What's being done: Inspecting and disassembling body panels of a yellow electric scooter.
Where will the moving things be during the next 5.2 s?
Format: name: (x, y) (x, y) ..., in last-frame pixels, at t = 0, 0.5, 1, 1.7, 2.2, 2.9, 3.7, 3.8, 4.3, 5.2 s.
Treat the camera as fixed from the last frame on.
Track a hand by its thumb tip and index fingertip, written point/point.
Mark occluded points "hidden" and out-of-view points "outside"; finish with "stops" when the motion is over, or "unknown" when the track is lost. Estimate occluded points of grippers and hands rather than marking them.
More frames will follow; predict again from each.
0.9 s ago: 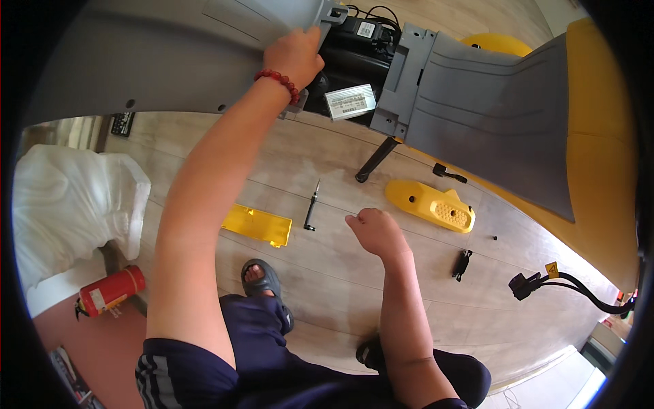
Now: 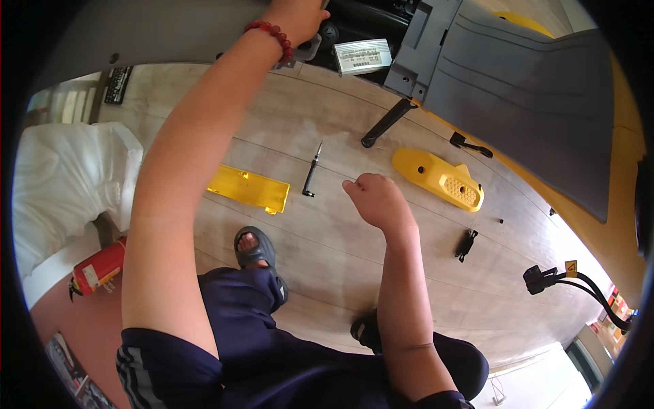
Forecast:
left hand: (325, 10)/(316, 1) (329, 3)/outside (313, 48)/(326, 24) (324, 66)/(341, 34) (342, 74)/(358, 49) (426, 383)/(441, 355) (280, 273)/(275, 267) (274, 264)/(272, 259) (315, 254)/(303, 244) (219, 358)/(221, 355)
right hand: (348, 182)/(361, 194) (350, 185)/(363, 196) (353, 181)/(365, 193) (351, 184)/(363, 194) (339, 188)/(351, 196) (339, 188)/(350, 199) (361, 178)/(377, 188) (383, 194)/(390, 194) (437, 292)/(441, 296) (470, 380)/(465, 375)

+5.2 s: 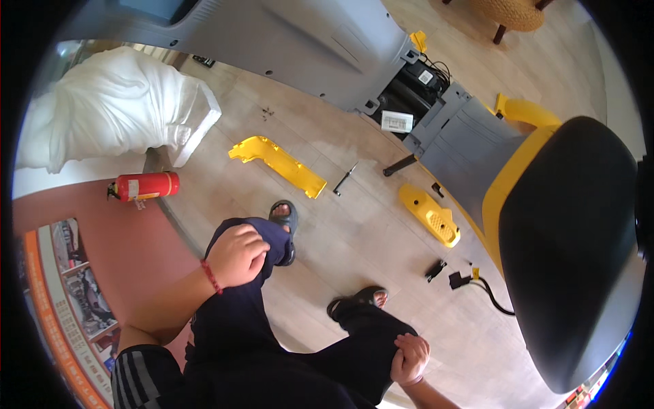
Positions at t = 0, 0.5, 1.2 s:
left hand: (262, 251)/(265, 249) (245, 268)/(249, 268) (227, 294)/(233, 295)

